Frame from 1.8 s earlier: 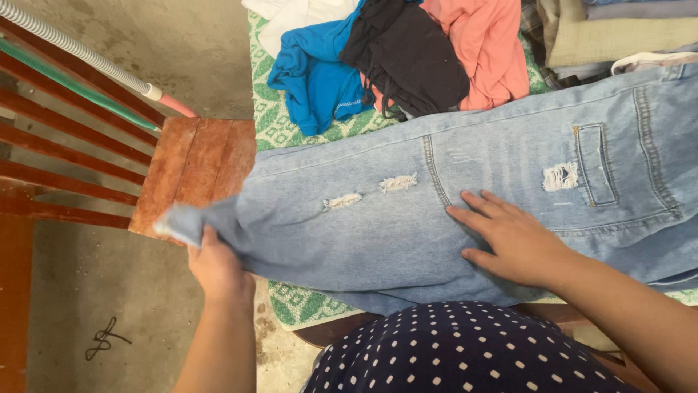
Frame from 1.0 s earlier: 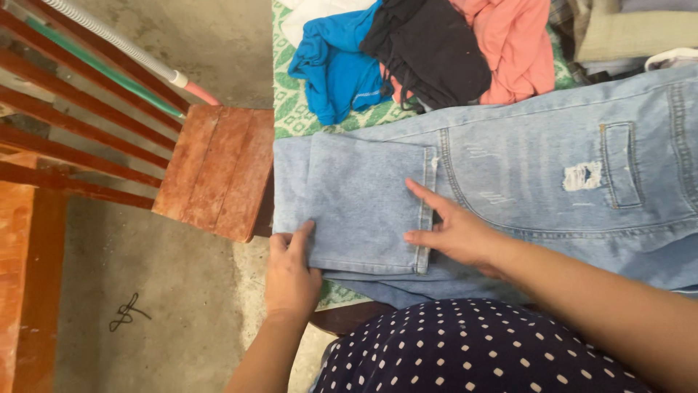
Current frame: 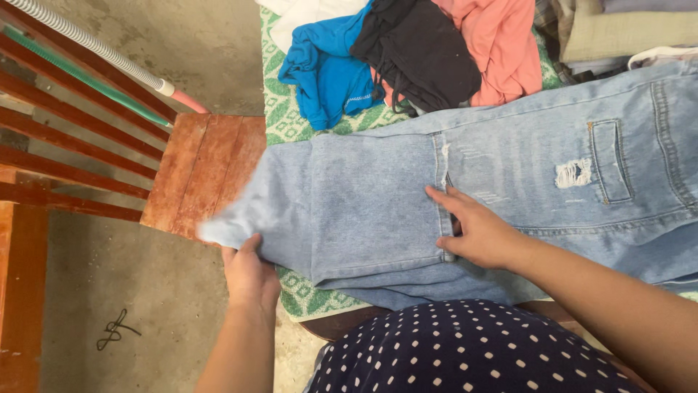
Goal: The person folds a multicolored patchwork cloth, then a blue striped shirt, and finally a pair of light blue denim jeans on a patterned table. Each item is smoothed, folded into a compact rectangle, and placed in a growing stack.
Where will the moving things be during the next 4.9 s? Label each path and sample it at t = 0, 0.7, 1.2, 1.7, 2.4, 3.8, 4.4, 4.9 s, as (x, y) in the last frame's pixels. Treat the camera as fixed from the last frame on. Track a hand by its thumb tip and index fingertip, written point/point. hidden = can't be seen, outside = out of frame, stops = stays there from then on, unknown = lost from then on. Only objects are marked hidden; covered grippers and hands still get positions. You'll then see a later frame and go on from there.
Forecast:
light blue ripped denim jeans: (496, 191) (509, 189) (514, 188) (514, 192) (515, 194) (501, 193) (499, 193) (548, 194)
left hand: (261, 230)/(249, 216) (339, 275)/(354, 253) (348, 274)/(358, 247) (340, 233)/(331, 209) (349, 270)/(347, 248) (351, 297)/(357, 278) (330, 224)/(317, 187) (451, 211)/(445, 160)
right hand: (440, 244)/(426, 185) (440, 208)/(455, 145) (441, 214)/(444, 160) (434, 260)/(421, 209) (412, 209)/(393, 166) (420, 242)/(401, 193) (403, 218)/(391, 210) (480, 213)/(483, 192)

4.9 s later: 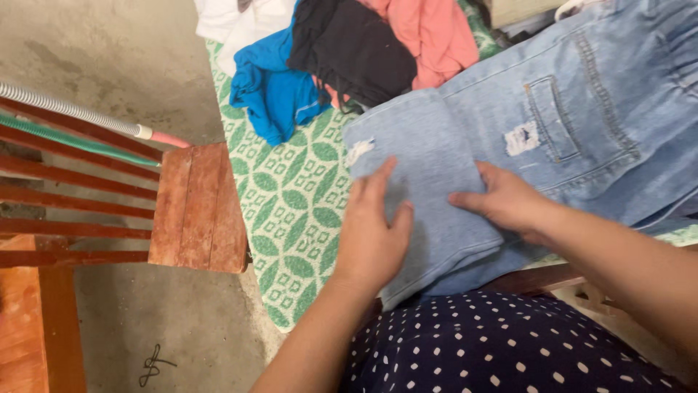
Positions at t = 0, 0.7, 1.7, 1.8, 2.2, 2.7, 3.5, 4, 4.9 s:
light blue ripped denim jeans: (507, 164) (563, 137) (445, 180) (440, 180) (419, 187) (422, 181) (431, 183) (469, 158) (498, 151)
left hand: (411, 205)/(393, 156) (426, 213)/(368, 201) (318, 250)/(281, 226) (336, 227)/(299, 194) (366, 199)/(334, 158) (379, 242)/(346, 200) (322, 218)/(318, 205) (584, 201)/(565, 160) (525, 187)/(490, 139)
right hand: (448, 197)/(452, 173) (532, 230)/(491, 186) (490, 197)/(464, 147) (486, 191)/(469, 131) (480, 219)/(473, 135) (506, 202)/(494, 148) (531, 174)/(499, 155) (543, 155)/(523, 139) (619, 150)/(611, 66)

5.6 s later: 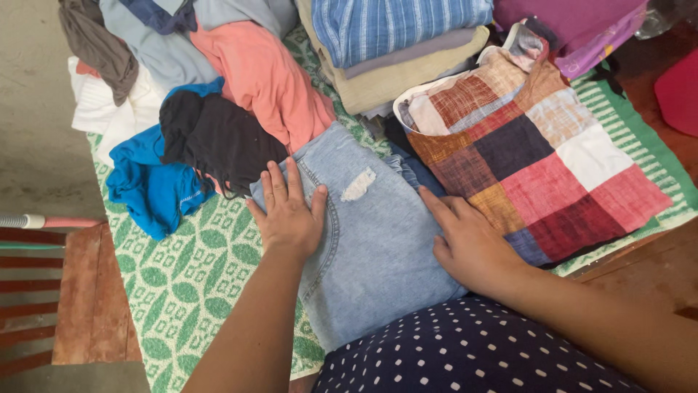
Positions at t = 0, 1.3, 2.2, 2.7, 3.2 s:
light blue ripped denim jeans: (360, 235) (360, 235) (383, 221) (382, 239) (388, 223)
left hand: (324, 189)/(286, 160) (441, 203)/(417, 161) (333, 300)/(301, 282) (312, 288)/(313, 274) (319, 250)/(324, 192)
right hand: (437, 240)/(425, 186) (465, 243)/(441, 207) (422, 232)/(446, 181) (404, 244)/(407, 255) (465, 203)/(437, 228)

